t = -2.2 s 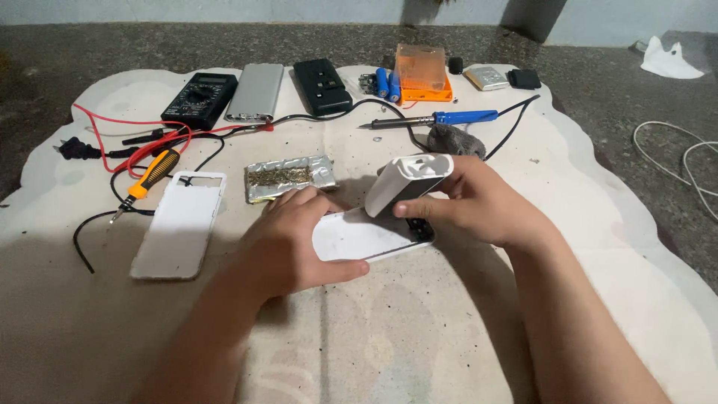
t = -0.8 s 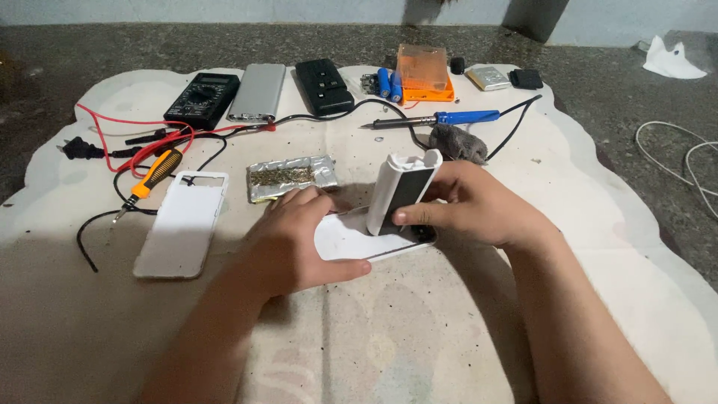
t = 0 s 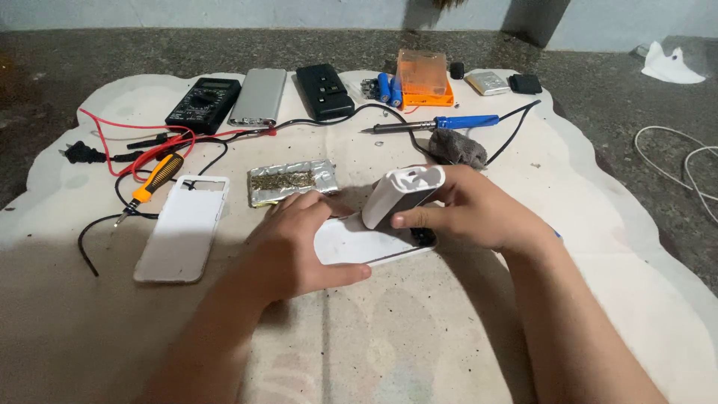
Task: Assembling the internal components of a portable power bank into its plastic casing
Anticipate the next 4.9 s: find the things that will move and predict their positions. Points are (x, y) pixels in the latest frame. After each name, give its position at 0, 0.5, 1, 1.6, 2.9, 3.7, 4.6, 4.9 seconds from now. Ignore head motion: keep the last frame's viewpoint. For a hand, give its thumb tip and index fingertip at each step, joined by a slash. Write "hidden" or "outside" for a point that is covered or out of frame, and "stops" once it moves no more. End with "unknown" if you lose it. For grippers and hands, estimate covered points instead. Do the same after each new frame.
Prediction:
left hand: (362, 276)/(341, 223) (364, 276)/(344, 220) (360, 278)/(342, 220) (365, 271)/(344, 214) (361, 264)/(346, 209) (360, 273)/(336, 217) (363, 279)/(345, 220) (361, 278)/(344, 218)
right hand: (393, 228)/(380, 198) (391, 226)/(380, 198) (382, 226)/(371, 196) (376, 220)/(369, 194) (378, 228)/(367, 197) stops

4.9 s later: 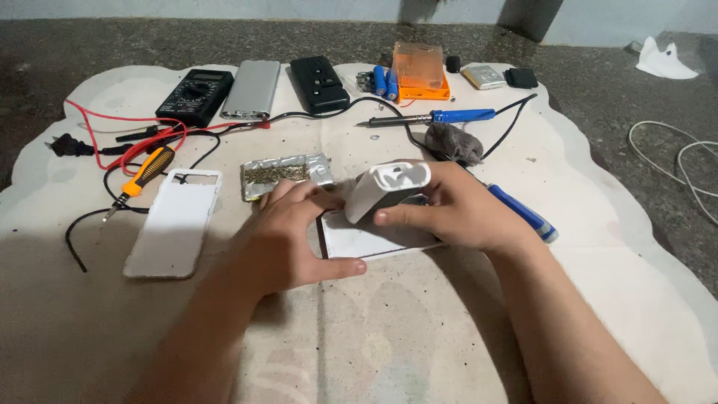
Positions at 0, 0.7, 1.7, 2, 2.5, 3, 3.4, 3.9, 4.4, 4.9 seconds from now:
white and black battery holder shell: (385, 192) (388, 194) (374, 207) (373, 206) (368, 208) (368, 207) (367, 209) (372, 205) (371, 195) (375, 184)
right hand: (377, 221)/(367, 190) (374, 220)/(361, 183) (364, 242)/(349, 205) (360, 239)/(347, 202) (352, 239)/(342, 204) (355, 239)/(345, 212) (355, 243)/(345, 207) (357, 235)/(345, 193) (358, 224)/(350, 196) (364, 208)/(362, 184)

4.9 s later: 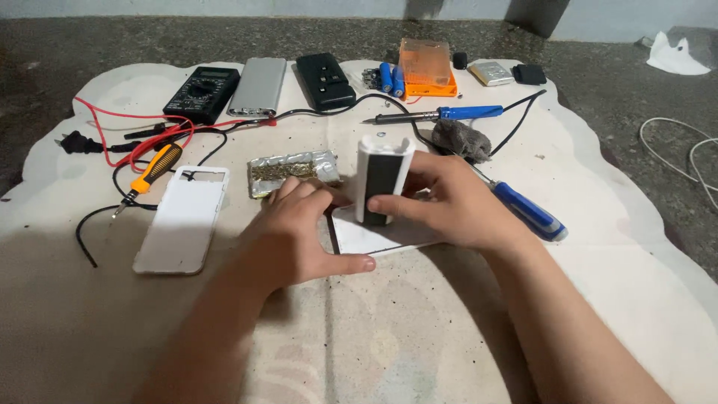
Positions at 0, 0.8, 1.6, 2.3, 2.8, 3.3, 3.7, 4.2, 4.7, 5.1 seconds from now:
white and black battery holder shell: (381, 181) (374, 193) (373, 188) (400, 164) (362, 199) (388, 169) (406, 161) (406, 161) (391, 196) (387, 199)
left hand: (368, 269)/(335, 218) (384, 268)/(348, 219) (371, 274)/(341, 217) stops
right hand: (371, 205)/(368, 181) (364, 218)/(360, 190) (362, 220)/(362, 193) (386, 183)/(398, 171) (352, 224)/(356, 204) (368, 188)/(388, 154) (385, 165)/(396, 148) (394, 164)/(399, 145) (380, 225)/(381, 173) (376, 225)/(378, 170)

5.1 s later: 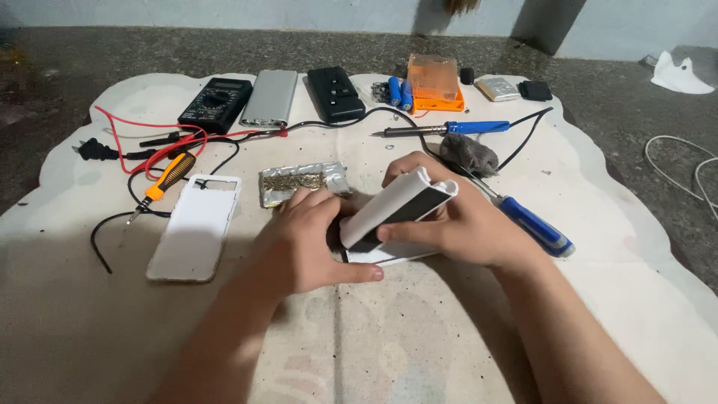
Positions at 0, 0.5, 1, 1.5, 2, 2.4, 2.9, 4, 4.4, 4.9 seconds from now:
white and black battery holder shell: (397, 213) (395, 209) (397, 208) (399, 212) (400, 207) (410, 195) (409, 197) (419, 195) (421, 197) (426, 197)
right hand: (386, 238)/(388, 185) (384, 235)/(387, 185) (386, 233)/(388, 183) (389, 239)/(385, 187) (386, 243)/(379, 195) (396, 227)/(389, 175) (396, 228)/(388, 184) (404, 230)/(395, 186) (404, 233)/(395, 193) (412, 237)/(403, 195)

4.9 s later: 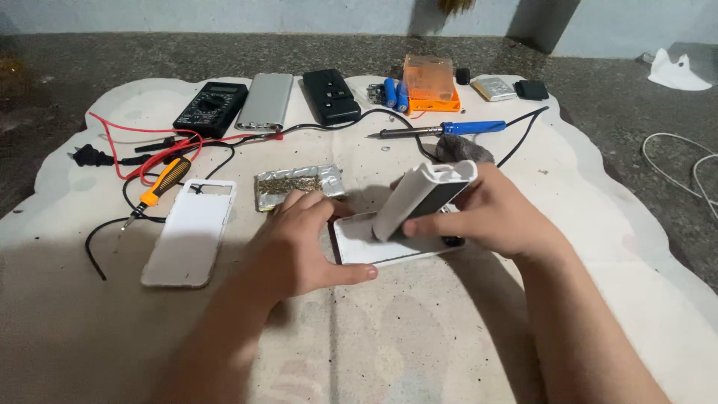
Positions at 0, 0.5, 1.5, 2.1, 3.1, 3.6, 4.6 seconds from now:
white and black battery holder shell: (422, 199) (421, 211) (425, 195) (426, 188) (432, 180) (437, 179) (440, 194)
left hand: (367, 279)/(335, 227) (369, 276)/(339, 222) (369, 276)/(338, 226) (368, 276)/(347, 222) stops
right hand: (409, 239)/(399, 197) (415, 255)/(403, 221) (409, 232)/(403, 197) (409, 222)/(404, 196) (416, 211)/(413, 186) (420, 209)/(414, 180) (427, 227)/(420, 200)

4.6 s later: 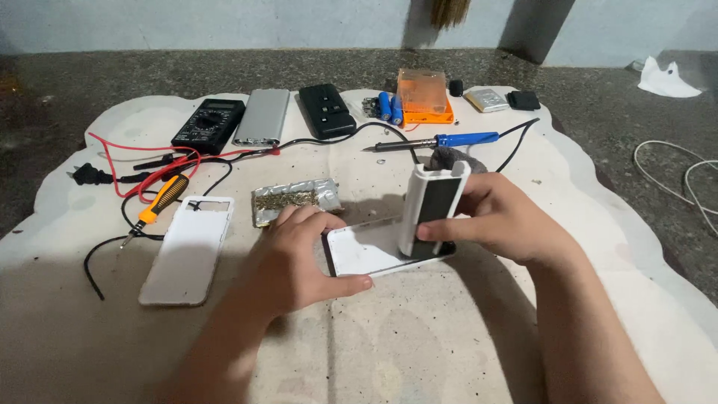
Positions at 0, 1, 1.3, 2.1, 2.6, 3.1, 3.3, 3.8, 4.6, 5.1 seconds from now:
white and black battery holder shell: (432, 209) (432, 202) (428, 195) (422, 206) (413, 209) (406, 212) (404, 221) (401, 223) (379, 229) (388, 249)
right hand: (420, 242)/(413, 216) (423, 238)/(416, 214) (412, 224)/(408, 191) (403, 239)/(399, 199) (398, 242)/(391, 203) (395, 241)/(386, 204) (395, 256)/(386, 231) (387, 264)/(373, 226) (366, 261)/(353, 218) (384, 275)/(361, 235)

